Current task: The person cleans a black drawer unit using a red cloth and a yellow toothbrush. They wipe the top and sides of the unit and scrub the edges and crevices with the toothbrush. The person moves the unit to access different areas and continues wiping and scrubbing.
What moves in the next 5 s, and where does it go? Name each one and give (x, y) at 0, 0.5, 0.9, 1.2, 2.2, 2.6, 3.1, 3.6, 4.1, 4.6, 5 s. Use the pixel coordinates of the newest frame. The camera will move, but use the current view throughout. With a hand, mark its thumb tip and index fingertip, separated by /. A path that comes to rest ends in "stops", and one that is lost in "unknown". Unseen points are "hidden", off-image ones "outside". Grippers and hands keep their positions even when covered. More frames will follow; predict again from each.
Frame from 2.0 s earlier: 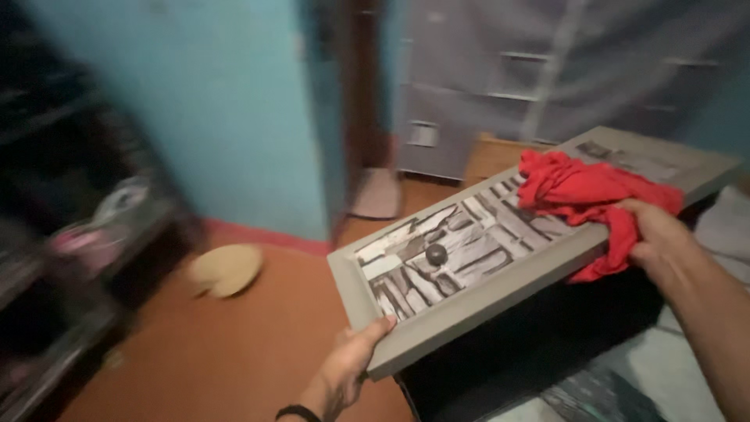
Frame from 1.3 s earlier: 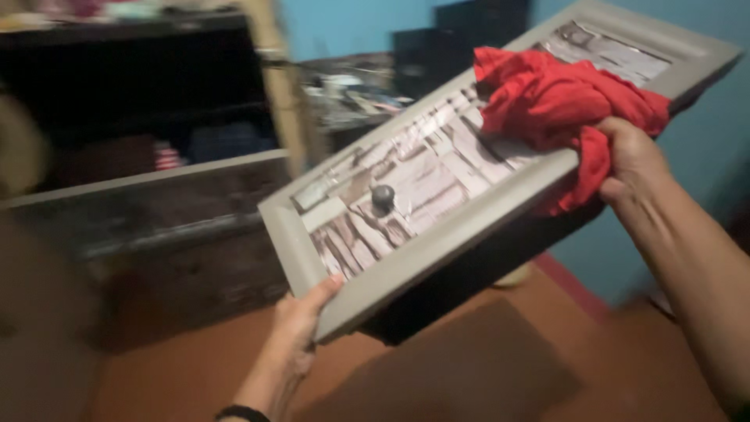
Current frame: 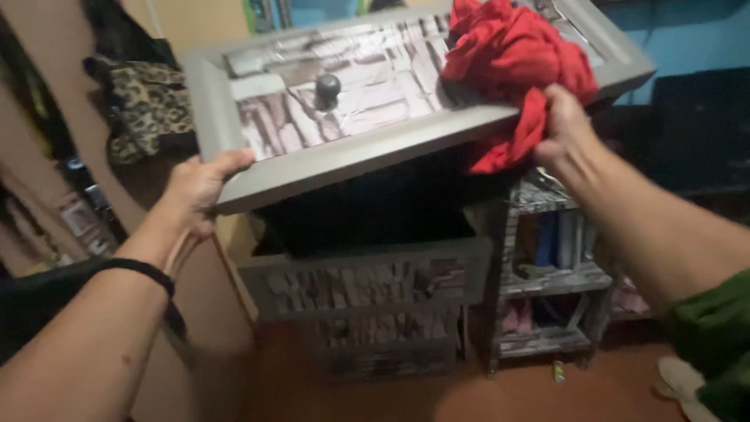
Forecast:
black drawer with grey patterned front: (404, 135) (397, 195) (396, 217) (409, 225) (393, 247) (389, 251) (396, 244) (383, 234) (375, 229) (371, 219) (358, 213)
red cloth: (516, 64) (499, 193) (482, 212) (385, 220) (388, 263) (404, 272) (365, 231) (359, 199) (359, 217) (362, 213) (302, 219)
left hand: (248, 154)/(249, 157) (247, 208)/(241, 213) (235, 221)/(231, 235) (238, 233)/(235, 246) (248, 322)/(242, 340) (255, 336)/(248, 345) (247, 311)/(237, 346) (239, 276)/(233, 302) (231, 259)/(213, 256) (236, 244)/(227, 254) (229, 242)/(224, 252)
right hand: (534, 87)/(514, 83) (508, 229)/(499, 212) (499, 217)/(543, 169) (427, 203)/(423, 167) (364, 219)/(384, 208) (413, 200)/(414, 193) (355, 221)/(361, 196) (381, 264)/(380, 203) (376, 274)/(351, 226) (367, 245)/(359, 217) (292, 233)/(277, 206)

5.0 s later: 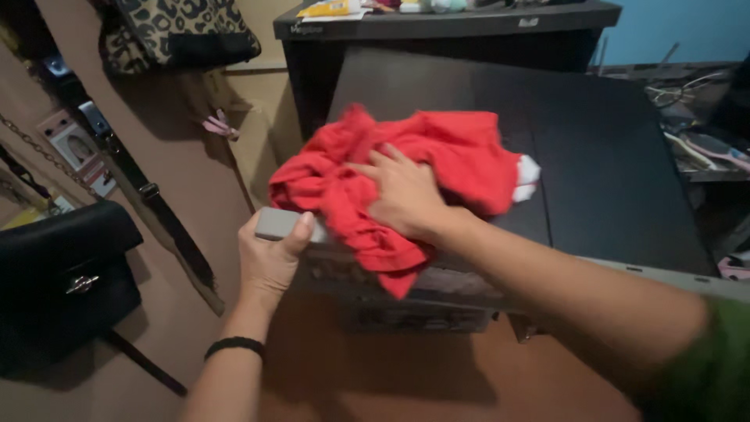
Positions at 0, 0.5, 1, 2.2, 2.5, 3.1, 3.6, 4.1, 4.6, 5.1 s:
black drawer with grey patterned front: (498, 188) (495, 189) (503, 190) (510, 181) (502, 184) (497, 187) (504, 183) (487, 177) (495, 193) (462, 184)
red cloth: (398, 182) (458, 200) (511, 209) (477, 155) (432, 124) (540, 193) (492, 193) (634, 229) (500, 107) (405, 91)
left hand: (312, 217)/(298, 225) (293, 207)/(285, 220) (298, 199)/(285, 209) (415, 258)/(356, 203) (416, 255)/(355, 202) (411, 260)/(355, 183) (414, 261)/(357, 190) (410, 266)/(351, 181) (421, 261)/(361, 204) (420, 262)/(358, 205)
right hand: (385, 200)/(363, 159) (485, 229)/(478, 193) (504, 284)/(497, 208) (434, 173)/(427, 128) (441, 117)/(436, 96) (617, 233)/(609, 183) (505, 223)/(493, 207) (659, 270)/(650, 228) (462, 116)/(458, 103) (370, 102)/(359, 85)

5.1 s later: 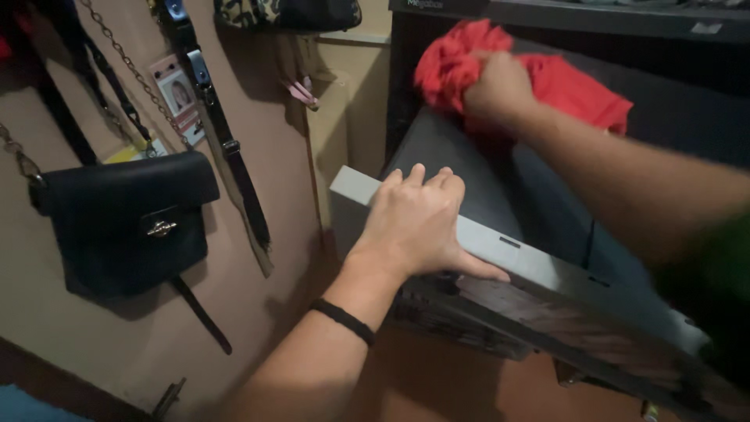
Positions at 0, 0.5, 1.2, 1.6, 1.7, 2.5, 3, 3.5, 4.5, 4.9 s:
black drawer with grey patterned front: (574, 205) (615, 214) (626, 208) (628, 212) (644, 214) (692, 239) (652, 237) (665, 242) (671, 231) (641, 236)
red cloth: (510, 84) (592, 134) outside outside outside (710, 235) (698, 216) (714, 172) (743, 260) outside
left hand: (500, 283)/(440, 204) (491, 276)/(433, 197) (483, 274)/(444, 168) (522, 276)/(521, 206) (576, 298)/(595, 237) (659, 289)/(564, 283) (655, 306)/(562, 321) (644, 309)/(566, 325) (641, 316)/(582, 340) (611, 315)/(556, 344)
right hand: (466, 90)/(458, 70) (581, 159)/(571, 123) outside outside outside outside (731, 265)/(729, 227) outside outside outside

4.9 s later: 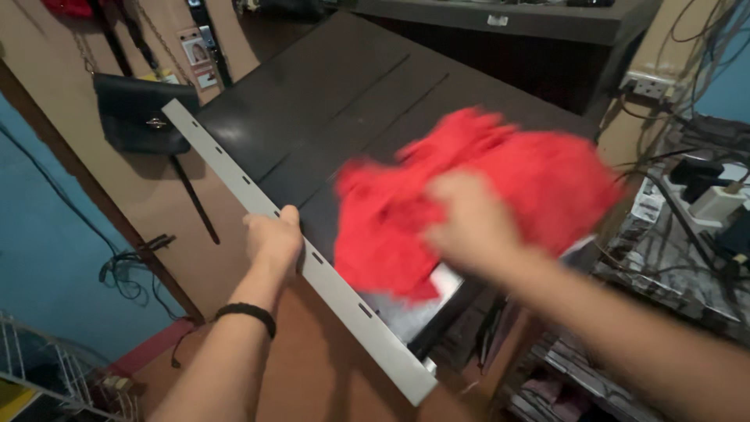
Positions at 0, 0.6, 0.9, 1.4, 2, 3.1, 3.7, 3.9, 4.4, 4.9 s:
black drawer with grey patterned front: (369, 182) (369, 193) (378, 191) (372, 190) (365, 189) (356, 189) (366, 198) (368, 199) (371, 192) (390, 192)
red cloth: (469, 199) (455, 153) (393, 173) (407, 176) (394, 109) (389, 118) stops
yellow and white toothbrush: hidden hidden hidden hidden hidden outside (510, 168) (357, 247) (277, 231) (270, 226)
left hand: (289, 211)/(254, 221) (286, 238)/(258, 244) (295, 241)/(274, 242) (303, 257)/(274, 245) (299, 256)/(275, 244) (287, 241)/(256, 247) (280, 231)/(267, 229) (272, 233)/(269, 230) (269, 244)/(258, 236) (269, 251)/(259, 239)
right hand: (437, 228)/(438, 197) (397, 169)/(413, 152) (352, 190)/(348, 169) (322, 209)/(329, 169) (339, 127)/(343, 93) (746, 317)/outside (540, 209)/(531, 188) (392, 263)/(375, 245) (300, 250)/(283, 237) (299, 246)/(285, 236)

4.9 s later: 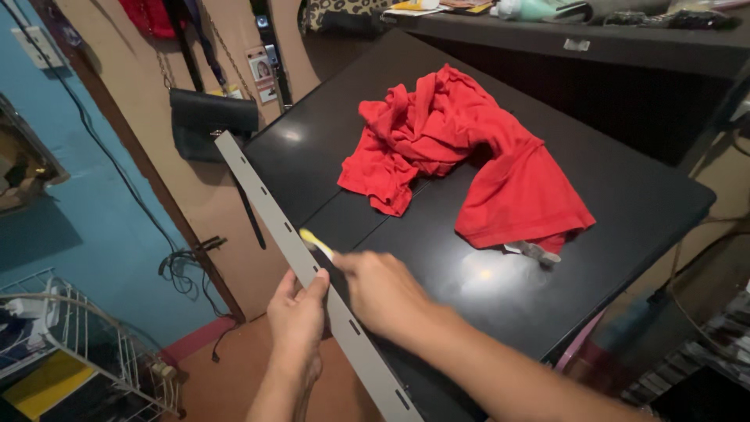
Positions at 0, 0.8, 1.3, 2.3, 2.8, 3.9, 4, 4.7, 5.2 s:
black drawer with grey patterned front: (451, 223) (442, 221) (448, 228) (428, 222) (422, 219) (425, 223) (429, 222) (430, 224) (432, 229)
yellow and white toothbrush: (326, 250) (292, 218) (295, 206) (338, 247) (375, 292) (397, 302) (401, 306) (480, 379) outside
left hand: (322, 272)/(313, 258) (337, 283)/(309, 259) (336, 277)/(312, 252) (324, 260)/(313, 244) (325, 254)/(311, 238) (331, 248)/(315, 236) (333, 246)/(315, 235) (331, 235)/(319, 226) (334, 231)/(326, 223)
right hand: (353, 274)/(339, 260) (313, 231)/(301, 222) (313, 222)/(305, 211) (359, 270)/(348, 256) (402, 321)/(384, 298) (443, 344)/(422, 318) (442, 350)/(422, 325) outside/(497, 387) outside

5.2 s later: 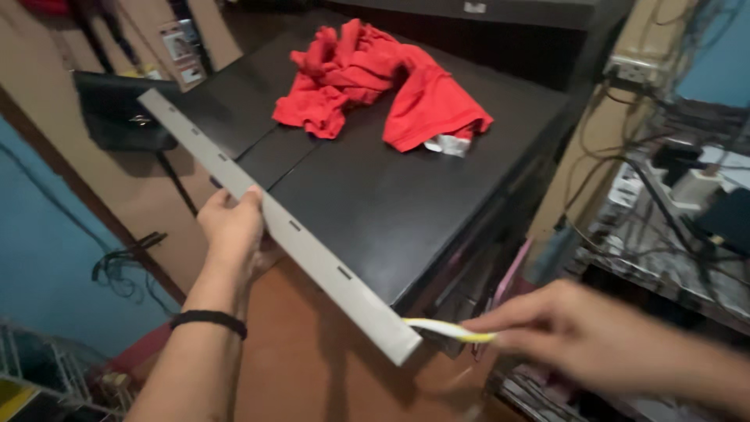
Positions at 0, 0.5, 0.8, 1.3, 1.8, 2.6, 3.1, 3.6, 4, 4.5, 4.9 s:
black drawer with grey patterned front: (352, 176) (340, 175) (344, 175) (355, 182) (324, 174) (304, 154) (298, 146) (291, 145) (292, 137) (292, 130) (314, 143)
yellow and white toothbrush: (445, 329) (292, 185) (255, 167) (278, 111) (220, 131) (206, 97) (183, 120) (217, 86) (265, 52) (299, 26) (274, 39)
left hand: (254, 187)/(246, 182) (243, 189)/(231, 189) (247, 184)/(238, 192) (253, 191)/(236, 208) (244, 177)/(232, 196) (216, 162)/(198, 174) (225, 175)/(206, 186) (222, 177)/(210, 197) (226, 173)/(217, 194) (224, 156)/(217, 180) (237, 153)/(221, 178)
right hand: (493, 337)/(466, 326) (338, 202)/(315, 191) (308, 178)/(281, 166) (301, 143)/(280, 132) (265, 133)/(246, 126) (242, 108)/(225, 100) (223, 128)/(206, 121) (257, 96)/(240, 87) (291, 55)/(286, 48) (314, 40)/(312, 36) (300, 57)/(291, 47)

